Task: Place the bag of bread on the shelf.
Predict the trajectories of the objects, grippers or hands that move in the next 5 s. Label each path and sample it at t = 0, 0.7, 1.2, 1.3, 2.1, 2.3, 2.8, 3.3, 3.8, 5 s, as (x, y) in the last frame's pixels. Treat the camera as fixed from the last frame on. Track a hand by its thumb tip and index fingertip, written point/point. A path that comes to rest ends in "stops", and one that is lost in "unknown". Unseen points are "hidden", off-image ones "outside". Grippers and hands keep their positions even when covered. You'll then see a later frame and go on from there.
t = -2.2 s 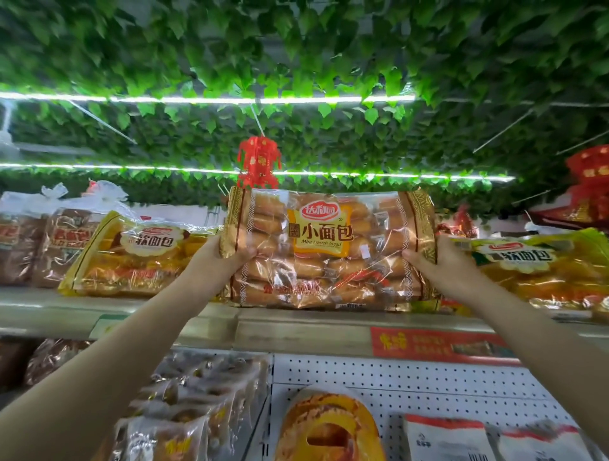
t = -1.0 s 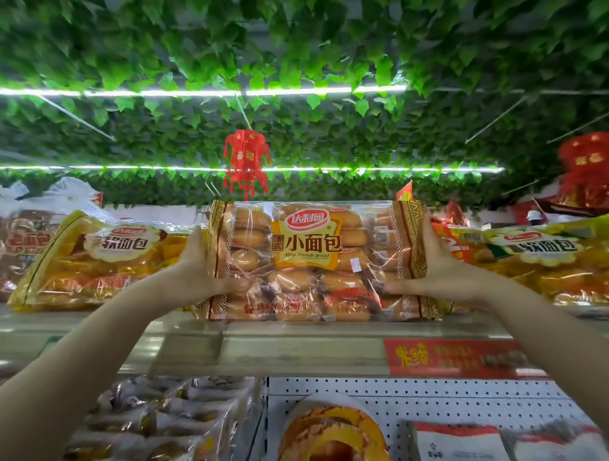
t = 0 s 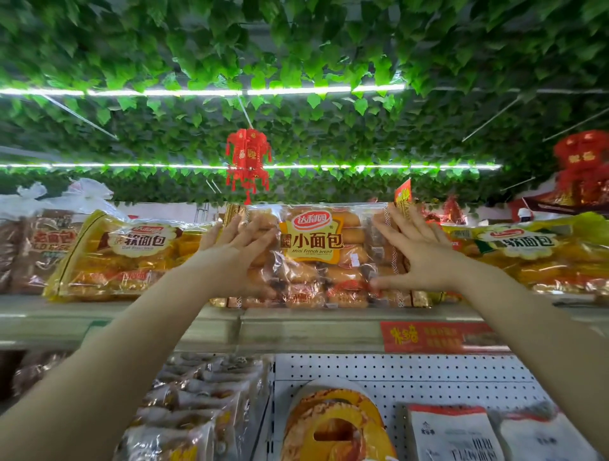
left hand: (277, 291)/(275, 224) (262, 382)/(254, 318) outside unknown
right hand: (369, 285)/(372, 217) (373, 344)/(370, 299) outside unknown

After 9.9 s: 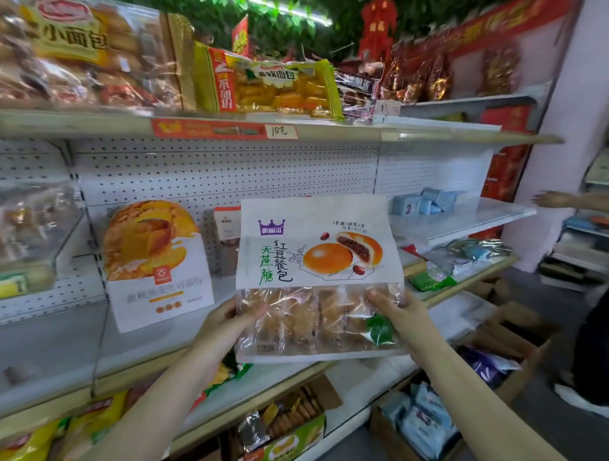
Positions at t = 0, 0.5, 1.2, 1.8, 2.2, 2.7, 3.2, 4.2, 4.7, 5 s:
white bag of red bean buns: (320, 278) (378, 251) (377, 232) (369, 227) (370, 231) (368, 232) (365, 229) (362, 223) stops
left hand: (269, 300)/(257, 295) (350, 267)/(338, 274) (354, 245)/(350, 247) (355, 241)/(346, 240) (359, 248)/(349, 242) (368, 249)/(350, 238) (357, 232)/(345, 232) (347, 234)/(340, 231) (353, 232)/(351, 230) (351, 233)/(348, 232)
right hand: (368, 295)/(370, 291) (412, 258)/(413, 259) (401, 238)/(401, 238) (389, 232)/(388, 233) (388, 237)/(388, 241) (384, 240)/(384, 236) (380, 227)/(383, 236) (379, 230)/(383, 223) (383, 223)/(384, 221) (380, 224)/(383, 220)

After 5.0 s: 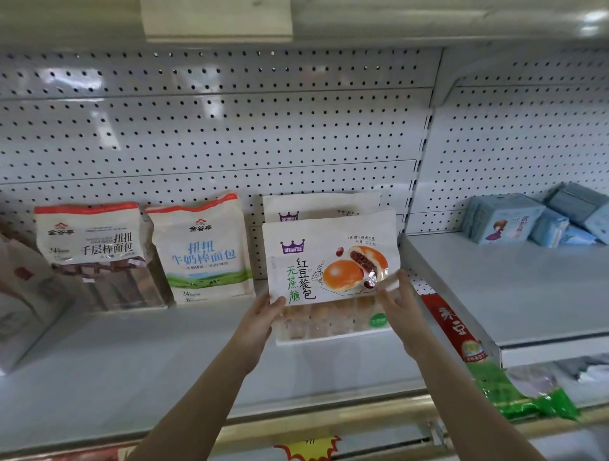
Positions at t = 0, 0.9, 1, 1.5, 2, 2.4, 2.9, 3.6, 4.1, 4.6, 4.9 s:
left hand: (284, 298)/(287, 289) (52, 375)/(68, 332) outside unknown
right hand: (376, 283)/(398, 267) (157, 335)/(169, 303) (72, 382)/(85, 342) unknown

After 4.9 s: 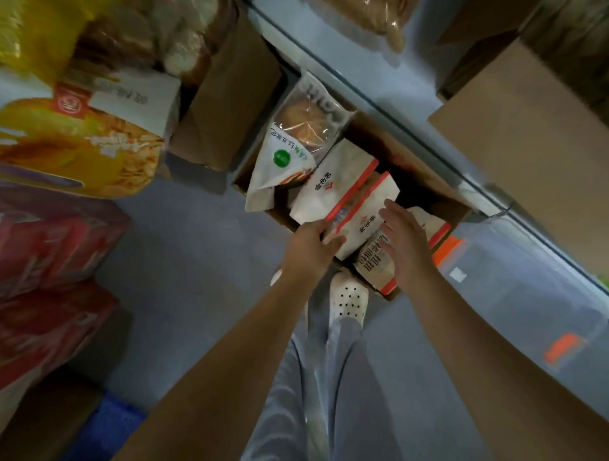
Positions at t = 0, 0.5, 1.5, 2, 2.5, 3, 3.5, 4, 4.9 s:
milk stick bread bag with red top and green band: (364, 216) (367, 214) (390, 217) outside hidden hidden hidden hidden hidden
left hand: (342, 235)/(336, 226) (343, 236)/(331, 220) (398, 257)/(399, 266) unknown
right hand: (384, 211)/(382, 202) (393, 213)/(392, 206) (419, 223)/(419, 218) unknown

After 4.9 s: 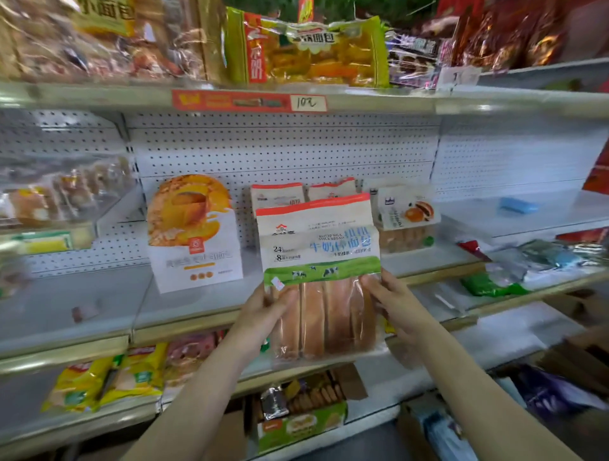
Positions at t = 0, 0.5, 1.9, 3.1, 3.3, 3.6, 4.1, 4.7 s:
milk stick bread bag with red top and green band: (322, 278) (333, 258) (362, 224) (343, 218) (342, 219) (343, 218) (347, 211) (366, 204)
left hand: (298, 286)/(290, 287) (310, 260)/(300, 256) (345, 238)/(347, 232) (328, 229)/(329, 228) (327, 229)/(329, 229) (336, 221)/(329, 225) (331, 214)/(322, 215) (337, 231)/(317, 228)
right hand: (358, 276)/(353, 272) (365, 256)/(359, 256) (381, 234)/(375, 221) (358, 220)/(358, 210) (356, 221)/(356, 215) (359, 217)/(356, 217) (359, 215)/(361, 209) (363, 212)/(356, 208)

